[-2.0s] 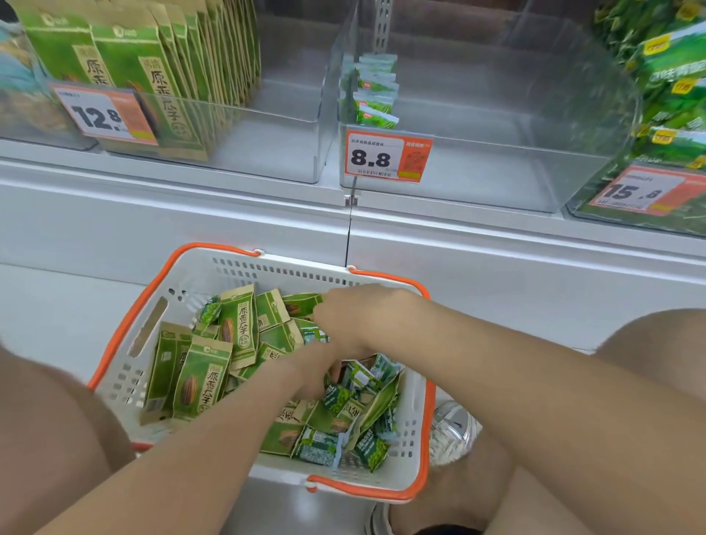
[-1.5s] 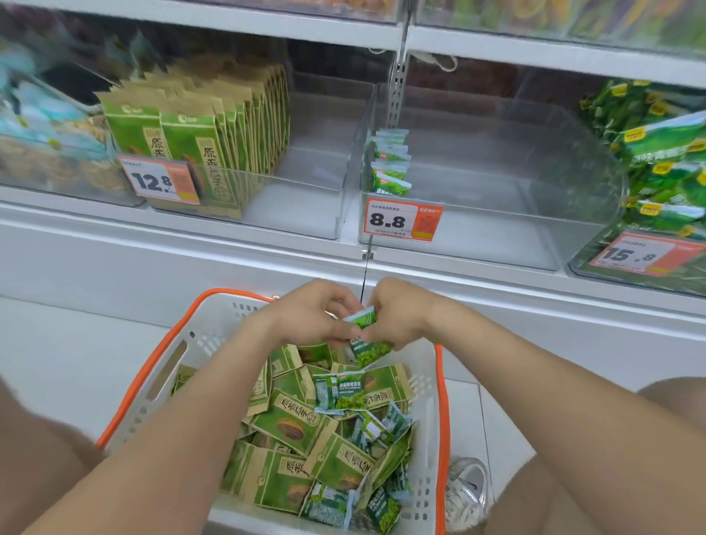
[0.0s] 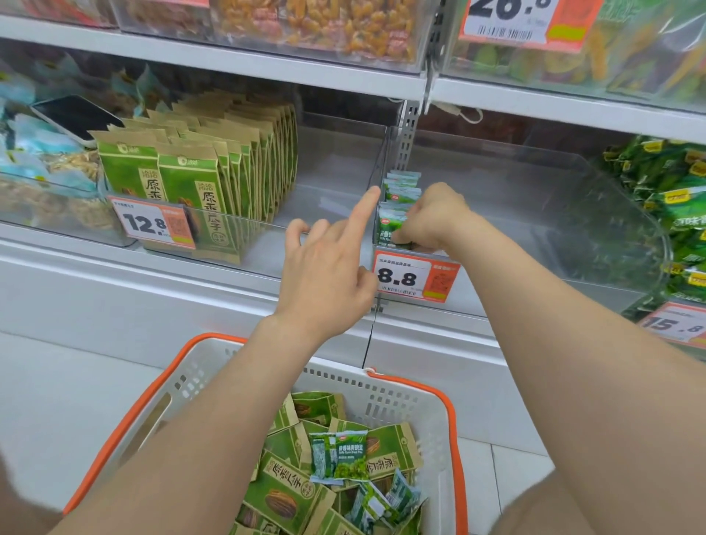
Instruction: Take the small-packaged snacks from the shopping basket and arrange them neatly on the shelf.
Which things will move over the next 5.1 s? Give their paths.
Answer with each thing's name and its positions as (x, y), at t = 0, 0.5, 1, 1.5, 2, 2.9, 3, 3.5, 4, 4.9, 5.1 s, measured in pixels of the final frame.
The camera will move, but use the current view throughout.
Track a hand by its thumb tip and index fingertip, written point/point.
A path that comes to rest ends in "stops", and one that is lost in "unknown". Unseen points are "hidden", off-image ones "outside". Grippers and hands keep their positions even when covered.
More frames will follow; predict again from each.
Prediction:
small green pea snack packet: (350, 453) (350, 453) (350, 453) (350, 453) (361, 408) (385, 305) (389, 293) (407, 226) (391, 232) (395, 236) (395, 236)
left hand: (363, 269)/(368, 189) (368, 275)/(368, 188) (353, 317)/(355, 311) (336, 471)/(354, 433) (349, 486)/(343, 446) (360, 279)/(365, 289) (363, 264)/(367, 274) (358, 252)/(385, 221) (355, 285)/(378, 241) (358, 390)/(360, 394) (339, 446)/(341, 445)
right hand: (389, 240)/(412, 228) (393, 244)/(417, 227) (380, 287)/(386, 290) (411, 448)/(416, 462) (401, 427)/(407, 438) (400, 303)/(412, 315) (385, 289)/(400, 305) (420, 229)/(431, 209) (402, 245)/(420, 235) (398, 391)/(399, 397) (410, 426)/(415, 435)

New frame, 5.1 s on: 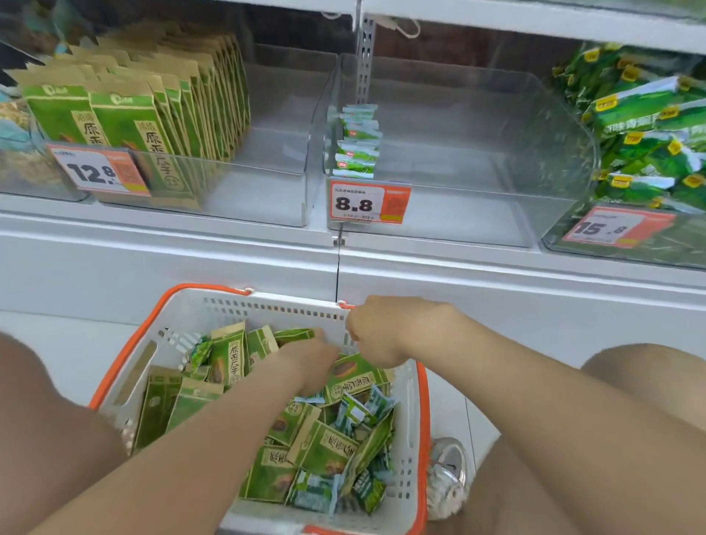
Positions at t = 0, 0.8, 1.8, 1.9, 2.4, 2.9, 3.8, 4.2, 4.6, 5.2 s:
small green pea snack packet: (312, 397) hidden (359, 177) (373, 128) (350, 176) (348, 176) (352, 170) stops
small green pea snack packet: (354, 413) (354, 413) (354, 413) (354, 413) (354, 413) (354, 413) (354, 413) (370, 409) (367, 350) (365, 213)
left hand: (317, 369)/(320, 369) (309, 361)/(328, 353) (355, 197)/(334, 186) (331, 177)/(326, 171) (294, 209)/(313, 143) (296, 208)/(314, 144) (342, 402)/(355, 398) (343, 418)/(337, 415) (359, 331)/(359, 329) (354, 235)/(361, 213)
right hand: (372, 338)/(376, 345) (341, 316)/(337, 314) (355, 178)/(358, 164) (375, 130)/(380, 120) (374, 177)/(375, 177) (360, 179)/(378, 168) (376, 344)/(379, 349) (372, 342)/(373, 351) (381, 315)/(366, 305) (367, 207)/(369, 207)

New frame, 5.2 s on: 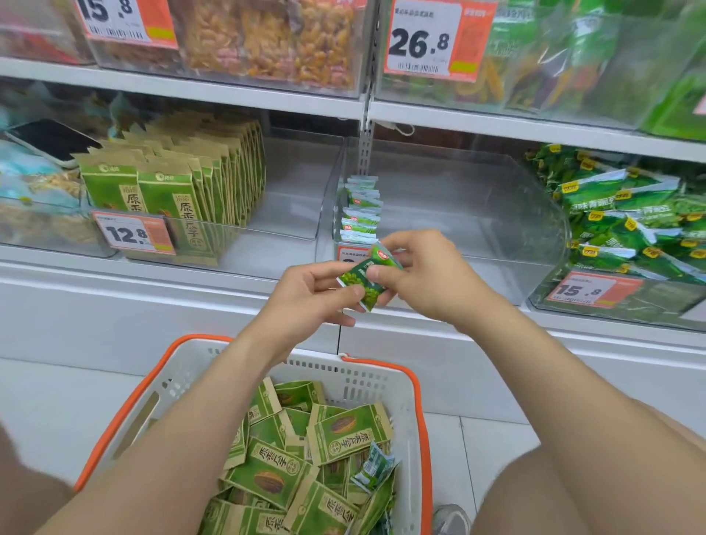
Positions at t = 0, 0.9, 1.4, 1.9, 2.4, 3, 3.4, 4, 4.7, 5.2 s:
small green pea snack packet: (370, 276) (369, 228) (352, 239) (352, 239) (355, 239) (358, 239) (358, 239) (358, 239) (352, 235) (356, 229)
left hand: (359, 294)/(365, 274) (325, 271)/(331, 227) (327, 262)/(326, 231) (326, 265)/(327, 234) (312, 242)/(317, 228) (321, 210)/(319, 200) (320, 210)/(318, 201) (318, 214)/(319, 206) (312, 232)/(316, 207) (326, 267)/(332, 263)
right hand: (371, 270)/(373, 270) (366, 232)/(372, 220) (364, 253)/(368, 248) (350, 255)/(370, 249) (368, 262)/(371, 262) (353, 214)/(344, 224) (362, 205)/(356, 210) (367, 206)/(371, 219) (364, 255)/(368, 257) (348, 303)/(358, 307)

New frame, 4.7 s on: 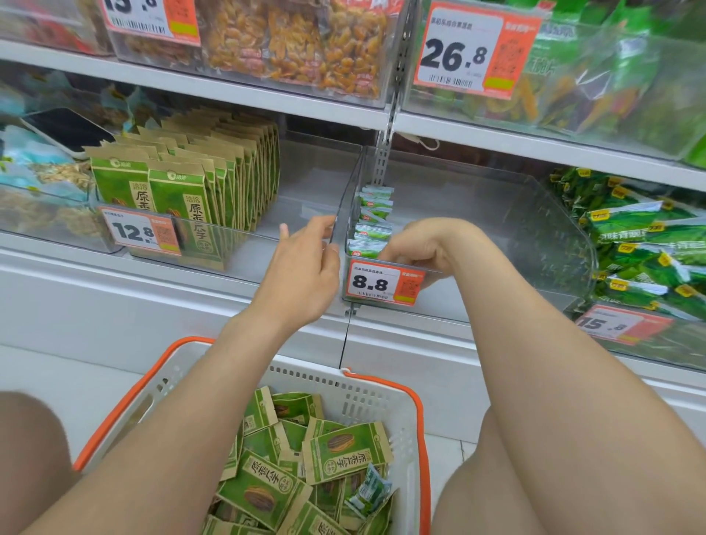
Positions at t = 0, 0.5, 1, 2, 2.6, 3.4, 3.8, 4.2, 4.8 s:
green and tan sunflower seed packet: (377, 518) (377, 518) (377, 518) (342, 366) (298, 207) (298, 168) (299, 158) stops
left hand: (325, 244)/(331, 218) (337, 282)/(344, 278) outside (324, 429)/(343, 379) (293, 267)/(275, 232) (235, 194)/(198, 161) (234, 200)/(201, 159) (233, 200)/(201, 160) (202, 245)/(196, 240)
right hand: (376, 270)/(381, 272) (357, 322)/(368, 327) (392, 508)/(404, 491) (348, 333)/(365, 331) (311, 224)/(320, 212) (291, 181)/(316, 174) (306, 171)/(337, 156) (289, 183)/(303, 180) (256, 185)/(247, 179)

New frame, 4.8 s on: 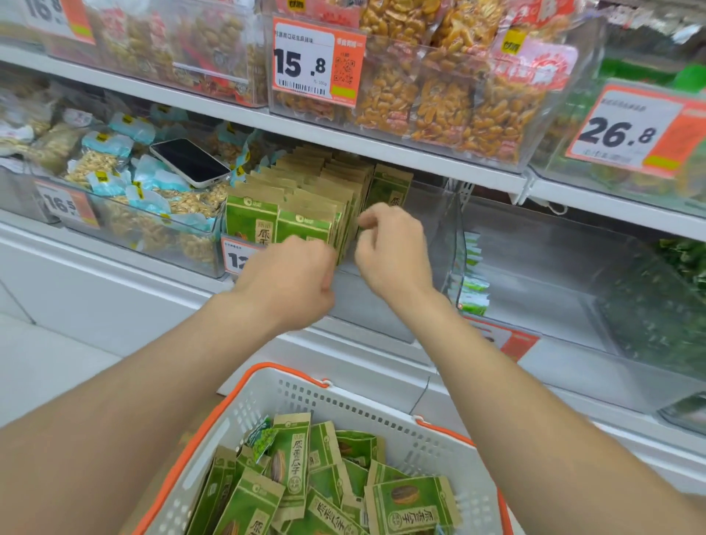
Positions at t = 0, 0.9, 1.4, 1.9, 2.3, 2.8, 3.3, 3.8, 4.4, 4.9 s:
green and tan sunflower seed packet: (248, 505) outside (315, 417) (396, 372) (406, 275) (381, 207) (385, 198) (384, 203) (380, 208) (380, 208)
left hand: (321, 288)/(318, 283) (261, 441)/(260, 452) (321, 406)/(304, 363) (367, 450)/(372, 394) (367, 327)/(365, 282) (340, 259)/(330, 203) (326, 249)/(326, 208) (327, 247)/(326, 208) (316, 295)/(316, 283) (300, 405)/(303, 395)
right hand: (375, 233)/(363, 225) (260, 507)/(269, 521) (347, 373)/(340, 374) (438, 341)/(434, 337) (409, 299)/(427, 278) (391, 226)/(408, 207) (387, 219)/(420, 190) (387, 234)/(411, 218) (350, 252)/(347, 252) (325, 440)/(318, 444)

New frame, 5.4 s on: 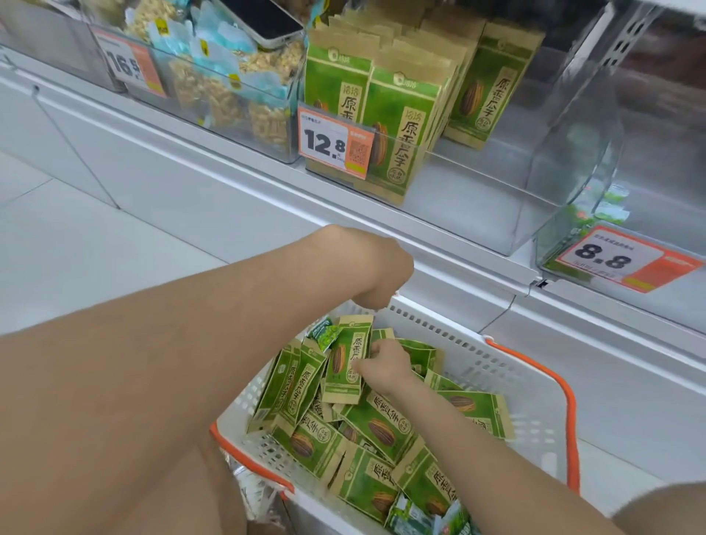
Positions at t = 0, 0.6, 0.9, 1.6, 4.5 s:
green and tan sunflower seed packet: (347, 359) (390, 285) (421, 271) (498, 102) (482, 105)
small green pea snack packet: (323, 333) (323, 333) (323, 333) (323, 333) (346, 329)
left hand: (381, 288)/(381, 282) (381, 232)/(383, 231) (421, 203)/(423, 214) (429, 134)/(428, 61) (345, 289)/(347, 290)
right hand: (354, 365)/(357, 361) (439, 272)/(411, 261) (443, 257)/(446, 237) (515, 95)/(538, 90) (352, 328)/(350, 317)

